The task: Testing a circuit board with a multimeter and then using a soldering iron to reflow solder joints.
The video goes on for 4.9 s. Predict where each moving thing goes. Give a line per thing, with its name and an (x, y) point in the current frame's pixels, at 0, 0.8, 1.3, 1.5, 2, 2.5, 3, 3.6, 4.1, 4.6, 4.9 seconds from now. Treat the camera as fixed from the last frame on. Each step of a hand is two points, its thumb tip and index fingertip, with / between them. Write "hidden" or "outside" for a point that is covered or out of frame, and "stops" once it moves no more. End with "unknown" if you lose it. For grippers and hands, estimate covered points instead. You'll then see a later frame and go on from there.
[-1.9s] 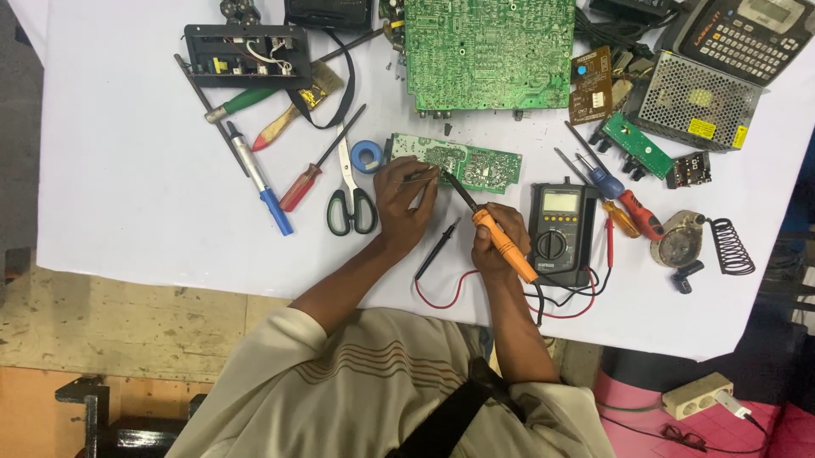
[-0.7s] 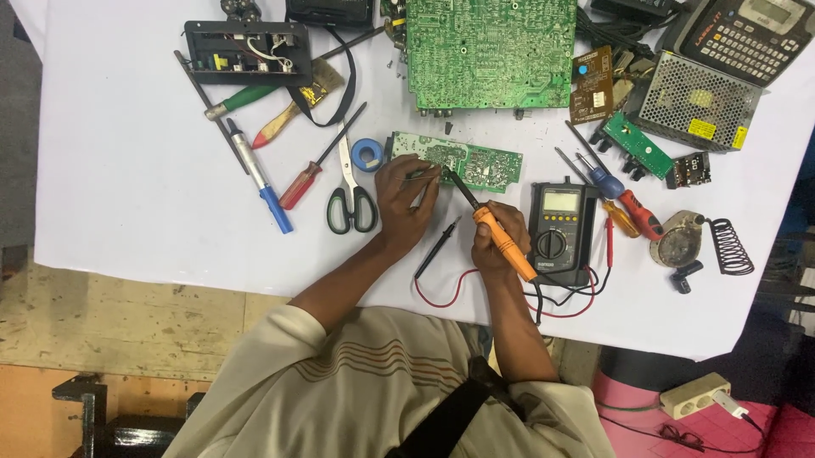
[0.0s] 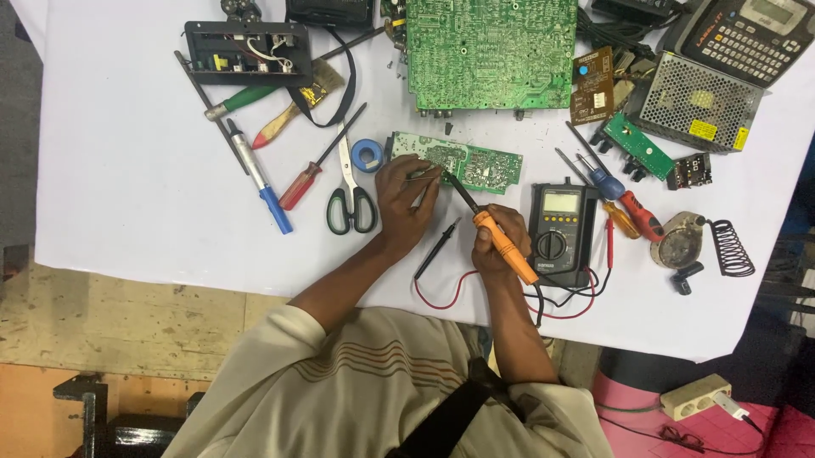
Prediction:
orange soldering iron: (493, 233) (494, 235) (495, 234) (494, 232) (494, 234) (495, 236) (493, 232) (503, 236) (514, 193) (503, 190) (497, 195)
thin solder wire: (423, 174) (425, 177) (426, 177) (427, 177) (426, 177) (425, 176) (426, 177) (429, 179) (450, 187) stops
left hand: (435, 175)/(440, 167) (435, 175)/(443, 168) (437, 175)/(444, 169) (437, 176)/(445, 171) (437, 175)/(444, 169) (436, 176)/(442, 168) (439, 175)/(443, 169) (437, 181)/(444, 175) (445, 189)/(452, 185) (451, 195)/(456, 186) (454, 197)/(459, 187)
right hand: (485, 229)/(491, 210) (486, 229)/(492, 211) (488, 231)/(494, 211) (486, 228)/(493, 209) (487, 231)/(493, 211) (486, 232)/(492, 212) (484, 229)/(490, 210) (496, 233)/(500, 212) (497, 185)/(514, 166) (480, 183)/(500, 163) (474, 185)/(491, 168)

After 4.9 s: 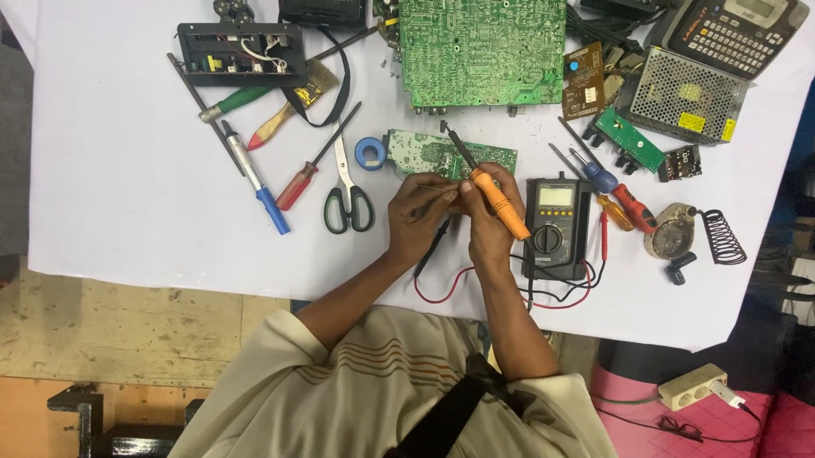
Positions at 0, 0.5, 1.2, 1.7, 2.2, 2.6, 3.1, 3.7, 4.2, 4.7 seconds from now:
orange soldering iron: (492, 191) (497, 191) (518, 203) (498, 230) (511, 241) (505, 238) (506, 232) (504, 242) stops
left hand: (450, 193)/(454, 183) (449, 192)/(452, 187) (444, 181)/(447, 177) (448, 177)/(449, 177) (452, 177)/(452, 175) (452, 176)/(454, 174) (455, 179)/(455, 178) stops
right hand: (469, 181)/(485, 164) (470, 183)/(495, 165) (493, 188)/(516, 175) (484, 231)/(495, 201) (509, 237)/(511, 216) (504, 234)/(506, 213) (501, 227)/(507, 207) (500, 237)/(504, 218) stops

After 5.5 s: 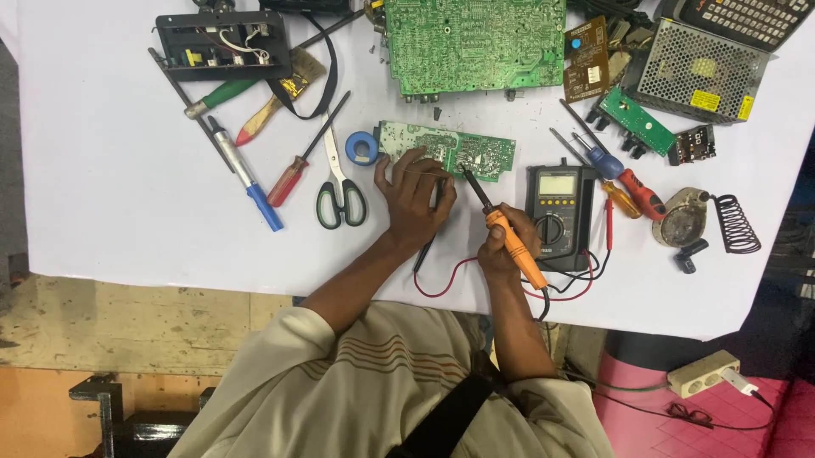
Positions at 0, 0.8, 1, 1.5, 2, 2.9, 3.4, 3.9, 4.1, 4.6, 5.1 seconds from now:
thin solder wire: (438, 174) (434, 173) (429, 167) (427, 165) (426, 163) (427, 164) (427, 164) (428, 164) (431, 166) (430, 165) (416, 161)
left hand: (449, 176)/(446, 179) (446, 173)/(446, 176) (442, 168)/(443, 169) (442, 167)/(444, 169) (442, 165)/(439, 168) (444, 166)/(441, 169) (443, 166)/(441, 169) (444, 167)/(442, 169) (446, 168)/(445, 170) (447, 168)/(444, 168) (435, 162)/(432, 163)

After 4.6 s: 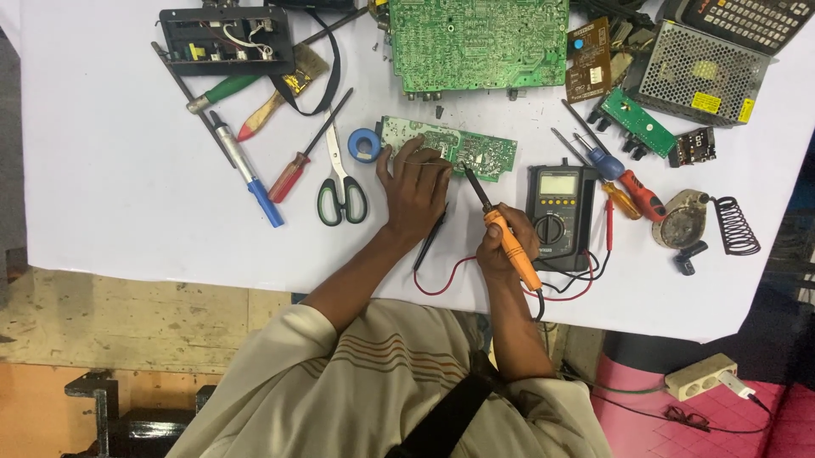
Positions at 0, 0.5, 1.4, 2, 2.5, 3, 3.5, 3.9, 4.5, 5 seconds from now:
orange soldering iron: (503, 234) (503, 232) (488, 218) stops
thin solder wire: (432, 163) (419, 158) (407, 141) (409, 142) (411, 143) (414, 149) stops
left hand: (449, 166)/(446, 166) (437, 160)/(434, 161) (427, 147)/(423, 147) (428, 149)/(424, 151) stops
right hand: (495, 226)/(500, 205) (498, 225)/(502, 204) (480, 211)/(484, 191) (472, 212)/(477, 192) (470, 209)/(477, 190) (472, 209)/(477, 191) stops

